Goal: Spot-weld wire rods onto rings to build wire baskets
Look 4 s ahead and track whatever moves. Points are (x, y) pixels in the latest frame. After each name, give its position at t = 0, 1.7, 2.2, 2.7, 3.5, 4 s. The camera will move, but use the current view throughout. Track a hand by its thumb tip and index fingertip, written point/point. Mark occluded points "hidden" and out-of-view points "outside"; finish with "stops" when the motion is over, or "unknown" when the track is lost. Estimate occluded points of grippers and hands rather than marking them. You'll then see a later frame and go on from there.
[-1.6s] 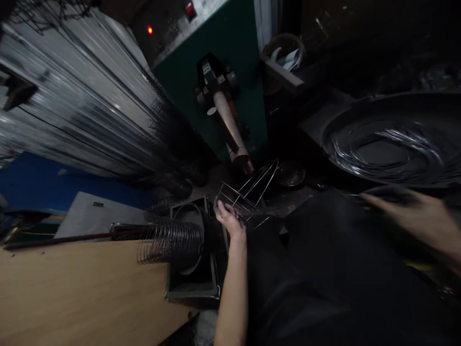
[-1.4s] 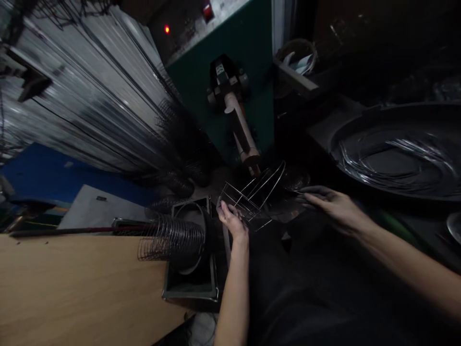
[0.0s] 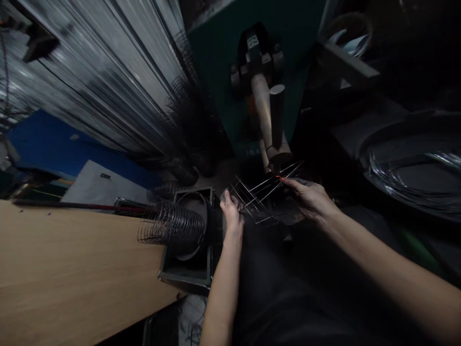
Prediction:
wire basket frame: (262, 195) (273, 207) (277, 205) (266, 197) (261, 198) (258, 197)
left hand: (227, 188)/(231, 198) (245, 206)/(250, 210) (244, 202)/(247, 206) (234, 195)/(240, 198) (226, 196)/(233, 201) (224, 192)/(231, 199)
right hand: (278, 179)/(282, 180) (311, 250)/(302, 243) unknown

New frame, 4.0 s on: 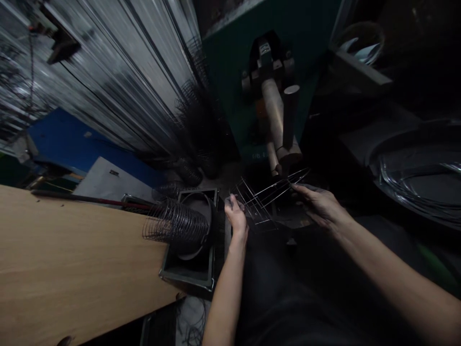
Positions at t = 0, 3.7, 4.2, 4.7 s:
wire basket frame: hidden (305, 240) (305, 243) (361, 250)
left hand: (232, 192)/(238, 199) (293, 251)/(278, 217) (287, 253)/(276, 221) (360, 212)/(363, 198)
right hand: (289, 185)/(293, 185) (323, 253)/(313, 218) unknown

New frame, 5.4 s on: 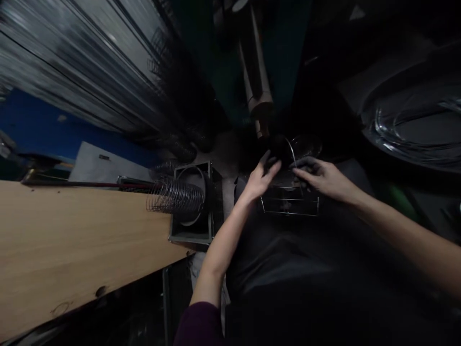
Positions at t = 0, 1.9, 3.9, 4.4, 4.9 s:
wire basket frame: (290, 197) (262, 150) (307, 135) stops
left hand: (284, 169)/(280, 155) (267, 160)/(241, 139) (284, 191)/(290, 178) (411, 137)/(419, 118) outside/(448, 137)
right hand: (287, 170)/(289, 170) (258, 127)/(263, 122) unknown

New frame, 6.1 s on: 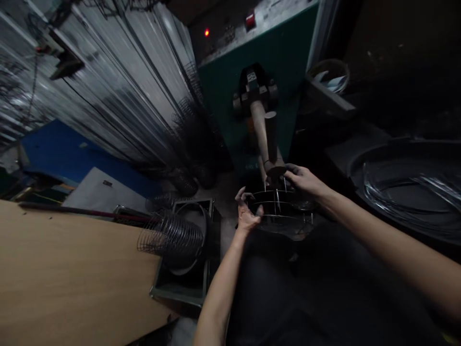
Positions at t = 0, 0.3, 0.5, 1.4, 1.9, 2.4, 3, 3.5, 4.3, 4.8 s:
wire basket frame: (279, 204) (272, 201) (271, 200) (269, 200) (299, 251) (330, 278) (317, 266) (311, 264) (286, 221) (277, 202)
curved wire rod: hidden hidden hidden hidden (308, 179) (309, 214) (296, 205) (307, 211) (293, 178) hidden
left hand: (262, 205)/(247, 187) (260, 203)/(242, 187) (260, 204)/(242, 187) (257, 199)/(241, 183) (292, 269)/(304, 250) (320, 244)/(321, 231) (312, 215)/(315, 221) unknown
right hand: (275, 168)/(277, 170) (270, 169)/(275, 171) (270, 170)/(275, 172) (266, 170)/(273, 172) (305, 189)/(311, 191) (316, 207)/(308, 204) (295, 199)/(292, 193) (300, 244)/(300, 247) (279, 188)/(286, 190) unknown

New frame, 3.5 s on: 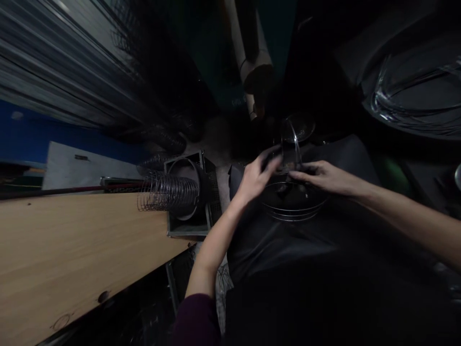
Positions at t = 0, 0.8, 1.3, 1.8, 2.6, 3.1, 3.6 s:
wire basket frame: (292, 195) (271, 158) (263, 138) (260, 134) stops
curved wire rod: (294, 139) (279, 99) hidden hidden hidden hidden hidden
right hand: (284, 177)/(284, 179) (262, 117)/(271, 119) unknown

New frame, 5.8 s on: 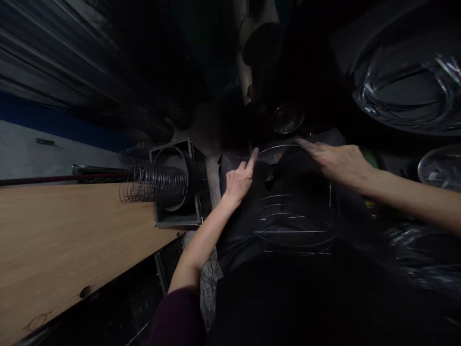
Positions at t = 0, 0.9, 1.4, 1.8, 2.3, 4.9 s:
wire basket frame: (292, 207) (286, 209) (283, 195) (281, 192) (279, 190) (248, 133)
left hand: (248, 168)/(254, 149) (248, 150)/(258, 138) (237, 121)/(243, 116) (238, 114)/(241, 113) (234, 115)/(237, 116) (207, 137)/(216, 140)
right hand: (310, 155)/(296, 140) (292, 143)/(276, 130) (290, 110)/(270, 100) (287, 103)/(270, 95) (275, 103)/(267, 99) (350, 121)/(340, 126)

